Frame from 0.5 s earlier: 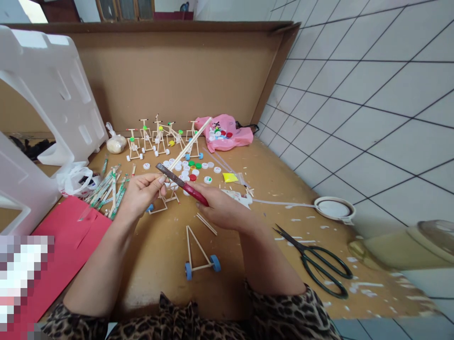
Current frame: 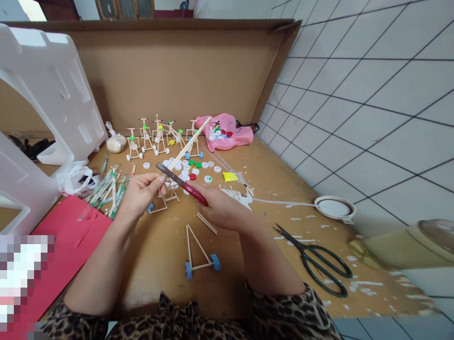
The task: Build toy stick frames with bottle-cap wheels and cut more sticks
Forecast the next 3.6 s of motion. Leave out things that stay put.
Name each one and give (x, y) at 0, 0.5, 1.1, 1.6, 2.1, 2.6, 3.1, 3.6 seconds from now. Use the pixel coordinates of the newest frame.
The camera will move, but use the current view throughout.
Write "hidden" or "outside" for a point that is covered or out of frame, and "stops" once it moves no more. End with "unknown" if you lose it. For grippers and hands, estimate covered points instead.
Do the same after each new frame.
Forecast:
pair of wooden chopsticks: (187, 147) (188, 148) (187, 148) (187, 152) (187, 151) (186, 153) (186, 153) (182, 159)

